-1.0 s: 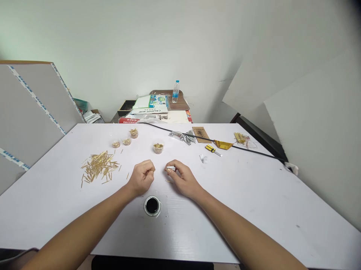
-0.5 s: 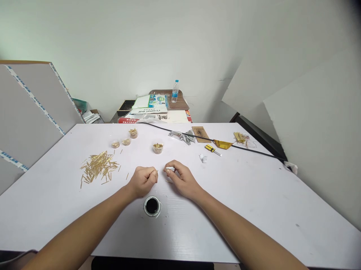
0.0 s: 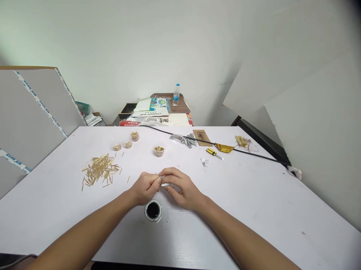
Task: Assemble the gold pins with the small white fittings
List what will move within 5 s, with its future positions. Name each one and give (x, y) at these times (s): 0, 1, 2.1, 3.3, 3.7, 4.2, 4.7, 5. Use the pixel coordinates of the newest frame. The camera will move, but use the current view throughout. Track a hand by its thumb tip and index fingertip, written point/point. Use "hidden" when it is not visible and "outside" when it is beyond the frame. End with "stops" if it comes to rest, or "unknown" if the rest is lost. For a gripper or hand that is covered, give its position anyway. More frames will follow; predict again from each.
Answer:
small white fitting: (165, 184) (167, 184) (167, 178) (167, 177) (168, 177) stops
right hand: (167, 185)/(160, 185) (168, 185)/(161, 185) (166, 181)/(161, 181) (166, 179)/(161, 179) (165, 177)/(162, 181) (165, 175)/(163, 176) (163, 175)/(163, 180) (164, 176)/(162, 177)

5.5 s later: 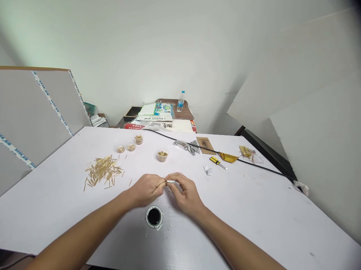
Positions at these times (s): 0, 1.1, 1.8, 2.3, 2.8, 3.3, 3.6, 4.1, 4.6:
small white fitting: (171, 181) (185, 174) (175, 174) (173, 178) (170, 178) (171, 179) (171, 181) (175, 179) (172, 184)
thin gold pin: (165, 181) (155, 169) (167, 173) (167, 176) (165, 174) (166, 175) (166, 176) (167, 178) (165, 180)
left hand: (163, 183)/(158, 191) (153, 168)/(154, 171) (167, 174)/(165, 177) (168, 176)/(166, 177) (166, 176)/(163, 176) (166, 177)/(164, 177) (166, 177)/(164, 179) (166, 178)/(161, 194) (166, 177)/(162, 190)
right hand: (169, 183)/(165, 183) (185, 174)/(183, 176) (172, 174)/(171, 179) (170, 178)/(169, 179) (167, 181)/(166, 179) (166, 181)/(164, 182) (165, 182)/(164, 184) (171, 178)/(170, 182) (169, 186)/(165, 187)

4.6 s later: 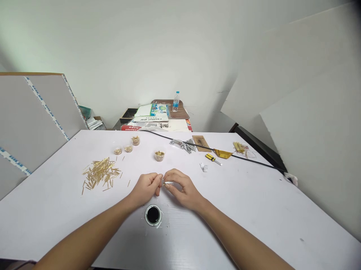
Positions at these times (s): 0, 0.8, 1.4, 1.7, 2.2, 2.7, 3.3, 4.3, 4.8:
small white fitting: (169, 182) (170, 182) (171, 180) (170, 179) (170, 179) (170, 180) (171, 177) (172, 174) (175, 173)
thin gold pin: (162, 178) (164, 182) (164, 181) (164, 180) (165, 180) (164, 181) (163, 177) (121, 177) hidden
left hand: (163, 175)/(160, 188) (161, 184)/(161, 189) (162, 183)/(162, 192) (161, 183)/(161, 192) (162, 183)/(160, 191) (160, 184)/(157, 191) (161, 179)/(163, 179) (117, 172)/(119, 177) (142, 148)/(143, 149)
right hand: (166, 184)/(163, 185) (165, 184)/(164, 186) (168, 180)/(166, 184) (168, 180)/(163, 180) (168, 180)/(164, 181) (169, 182)/(165, 184) (170, 180)/(166, 181) (170, 175)/(171, 174) (175, 173)/(173, 176)

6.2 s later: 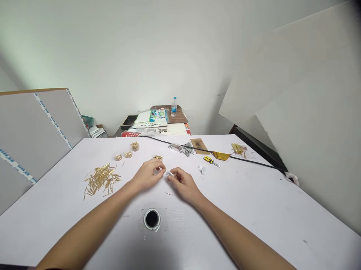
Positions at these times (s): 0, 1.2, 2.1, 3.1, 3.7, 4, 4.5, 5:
left hand: (163, 169)/(166, 171) (161, 178)/(164, 180) (164, 179)/(167, 178) (151, 174)/(151, 174) (134, 174)/(133, 179) (148, 230)/(151, 232) (140, 193)/(140, 197) (157, 173)/(157, 172)
right hand: (168, 176)/(169, 176) (167, 179)/(164, 178) (174, 171)/(173, 171) (172, 173)/(172, 176) (168, 179)/(168, 181) stops

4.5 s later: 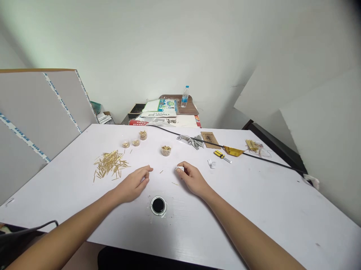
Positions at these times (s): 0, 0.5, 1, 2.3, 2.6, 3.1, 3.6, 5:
thin gold pin: hidden (168, 161) (173, 168) (171, 171) stops
left hand: (148, 180)/(147, 184) (166, 162)/(165, 162) (171, 169)/(171, 170) (167, 174)/(167, 179) (169, 174)/(168, 180) (169, 173)/(167, 180) (169, 172)/(167, 180) (169, 173)/(164, 181)

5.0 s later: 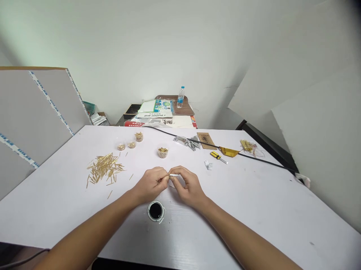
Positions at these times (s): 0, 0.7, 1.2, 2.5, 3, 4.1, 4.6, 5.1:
left hand: (167, 178)/(162, 186) (165, 179)/(162, 187) (166, 180)/(163, 187) (167, 177)/(163, 186) (165, 180)/(162, 188) (159, 139)/(160, 139) unknown
right hand: (173, 178)/(169, 178) (172, 177)/(170, 178) (171, 178)/(168, 178) (171, 175)/(170, 178) (171, 178)/(169, 180) (171, 174)/(169, 176) (171, 174)/(166, 172) (173, 174)/(164, 171)

